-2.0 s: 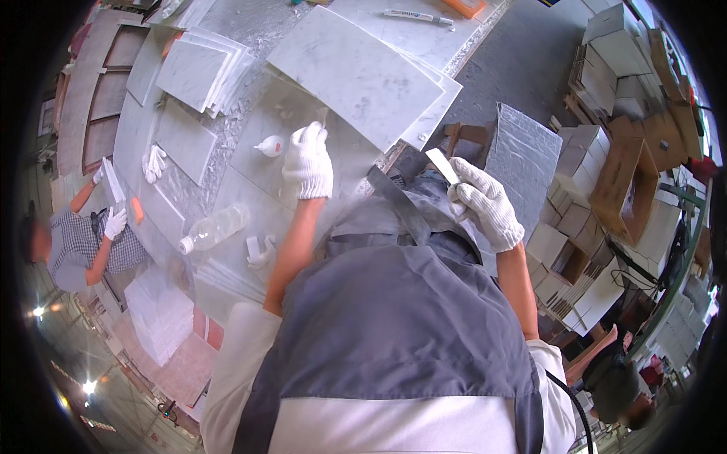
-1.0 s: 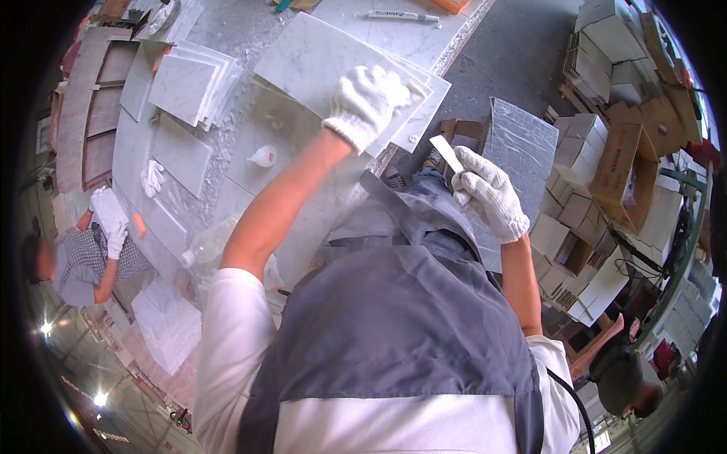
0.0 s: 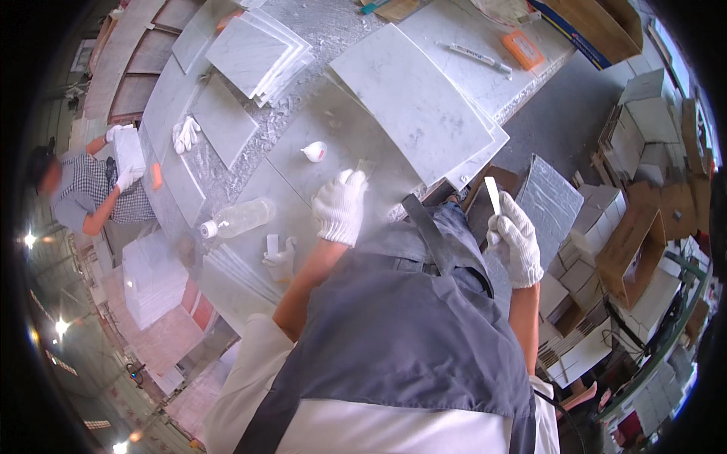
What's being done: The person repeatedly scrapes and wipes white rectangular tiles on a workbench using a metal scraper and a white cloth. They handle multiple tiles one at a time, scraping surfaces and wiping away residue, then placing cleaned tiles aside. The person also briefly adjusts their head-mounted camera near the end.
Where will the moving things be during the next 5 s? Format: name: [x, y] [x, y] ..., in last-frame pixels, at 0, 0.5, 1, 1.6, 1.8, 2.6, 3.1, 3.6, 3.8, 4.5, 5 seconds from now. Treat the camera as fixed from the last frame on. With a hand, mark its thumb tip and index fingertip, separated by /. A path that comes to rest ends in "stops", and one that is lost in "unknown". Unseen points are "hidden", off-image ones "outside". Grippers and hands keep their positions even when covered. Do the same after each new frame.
flat metal scraper blade: [493, 195] [494, 190] [522, 195] [556, 182] [549, 192] [519, 153] [487, 91] [452, 69] [450, 72] [442, 74] [493, 103]
left hand: [362, 185]/[358, 178] [464, 179]/[470, 138] [421, 75]/[403, 38] [418, 88]/[416, 54] [437, 115]/[432, 76] [479, 213]/[490, 197] [487, 111]/[483, 105] [456, 87]/[456, 90] [462, 96]/[450, 86] [445, 96]/[441, 90] [480, 122]/[478, 108]
right hand: [500, 218]/[497, 195] [499, 213]/[498, 187] [529, 217]/[526, 196] [554, 208]/[553, 188] [546, 215]/[548, 197] [525, 183]/[520, 160] [488, 120]/[491, 96] [496, 102]/[483, 96] [499, 96]/[485, 96] [499, 113]/[488, 120] [501, 125]/[490, 120]

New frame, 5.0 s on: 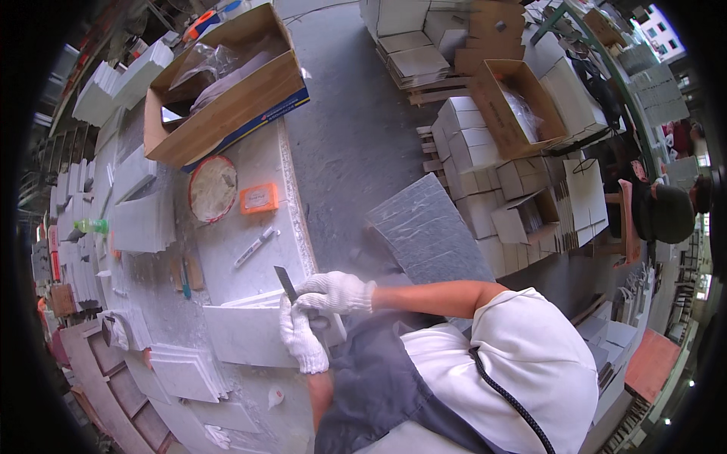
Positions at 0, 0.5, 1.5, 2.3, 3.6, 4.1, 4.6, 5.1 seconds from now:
flat metal scraper blade: [286, 285] [310, 278] [323, 261] [375, 256] hidden hidden hidden hidden
left hand: [296, 307]/[288, 292] [320, 307]/[305, 292] [319, 337]/[322, 340] [333, 320]/[327, 305] [353, 316]/[351, 311] [359, 317]/[351, 317] [377, 321]/[376, 313] [419, 349]/[417, 329]
right hand: [302, 302]/[298, 295] [314, 298]/[315, 300] [329, 280]/[326, 277] [380, 271]/[376, 276] [621, 182]/[617, 177] [623, 187]/[620, 184] [429, 265]/[428, 270] [393, 270]/[396, 277]

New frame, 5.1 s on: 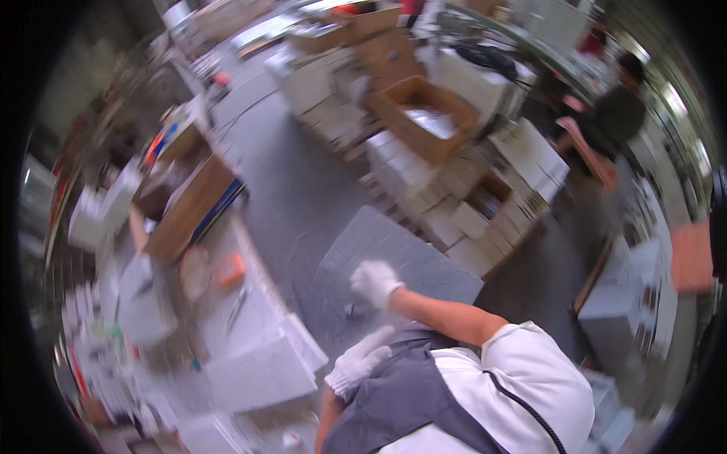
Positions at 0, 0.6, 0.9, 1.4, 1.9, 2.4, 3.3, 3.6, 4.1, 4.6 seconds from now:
flat metal scraper blade: hidden [303, 284] [281, 334] [291, 355] [287, 349] [287, 345] hidden hidden hidden [286, 293]
white rectangular marble tile: [259, 377] [259, 377] [259, 377] [262, 379] [261, 380] [256, 381] [145, 327] [143, 321] [148, 317] [148, 317]
left hand: [386, 346]/[384, 331] [317, 359]/[323, 355] [305, 390]/[306, 394] [289, 383]/[303, 389] [288, 386]/[301, 389] [284, 399]/[289, 395] [144, 342]/[149, 338] [139, 330]/[148, 329] [152, 347]/[157, 351] [312, 340]/[300, 332]
right hand: [346, 289]/[350, 294] [312, 298]/[312, 300] [293, 336]/[288, 331] [300, 347]/[296, 346] [298, 344]/[296, 345] [295, 341]/[301, 345] [276, 357]/[267, 354] [282, 359]/[273, 357] [276, 356]/[265, 355] [293, 306]/[293, 307]

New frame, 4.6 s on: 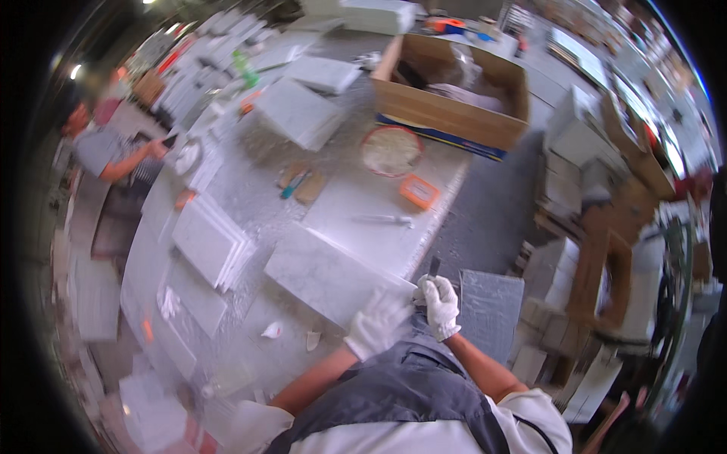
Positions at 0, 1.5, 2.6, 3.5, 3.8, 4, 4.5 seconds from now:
flat metal scraper blade: [434, 269] hidden hidden [406, 325] hidden hidden hidden
left hand: [408, 323]/[410, 308] [405, 322]/[405, 314] [409, 329]/[410, 329] [407, 326]/[396, 328] [411, 324]/[399, 328] [414, 322]/[411, 327] [409, 320]/[404, 324]
right hand: [427, 284]/[423, 281] [507, 361]/[507, 354] [412, 353]/[415, 350] [417, 347]/[413, 339] [423, 344]/[420, 336] [429, 340]/[426, 332] [419, 343]/[416, 339]

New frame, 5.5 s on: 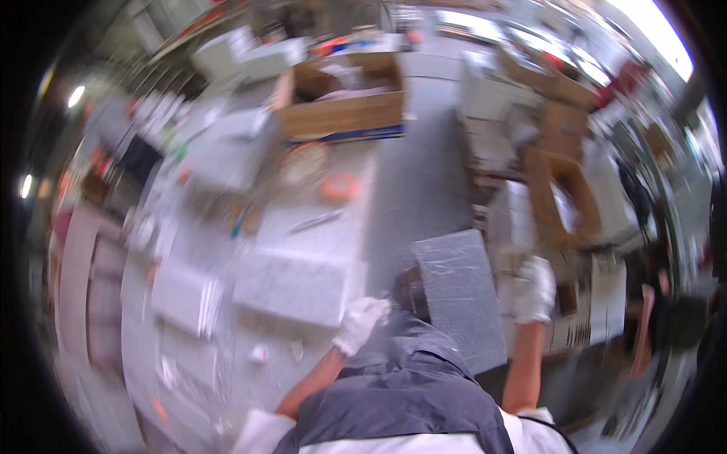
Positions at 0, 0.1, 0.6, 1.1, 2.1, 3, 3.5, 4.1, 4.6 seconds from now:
flat metal scraper blade: hidden hidden hidden [410, 238] [319, 164] hidden hidden hidden hidden
left hand: [383, 303]/[386, 310] [384, 303]/[388, 312] [381, 300]/[384, 313] [367, 303]/[374, 318] [342, 303]/[340, 297] [319, 324]/[319, 320] [316, 312]/[314, 327] [312, 302]/[317, 315] [312, 300]/[316, 314]
right hand: [533, 268]/[528, 266] [576, 258]/[575, 252] [552, 237]/[546, 228] [420, 250]/[418, 245] [326, 160]/[326, 157] [320, 170]/[315, 157] [327, 273]/[320, 260] [326, 272]/[314, 252] [332, 280]/[318, 259]

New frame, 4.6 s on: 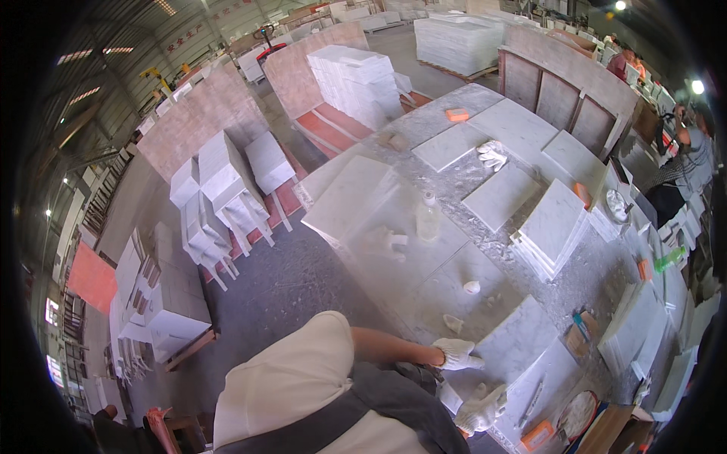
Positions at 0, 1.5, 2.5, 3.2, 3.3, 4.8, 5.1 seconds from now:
white marble tile with gray veins: [505, 350] [365, 176] [352, 195] [341, 180] [341, 180] hidden hidden
left hand: [482, 367]/[468, 354] [331, 196]/[338, 190] [323, 201]/[321, 200] [341, 202]/[345, 180] [340, 205]/[345, 183] [438, 429]/[456, 442] [408, 447]/[412, 451]
right hand: [482, 389]/[506, 388] [476, 373]/[495, 372] [475, 371]/[491, 371] [378, 209]/[393, 194] [380, 206]/[396, 190] [456, 421]/[467, 412] [420, 426]/[430, 424]

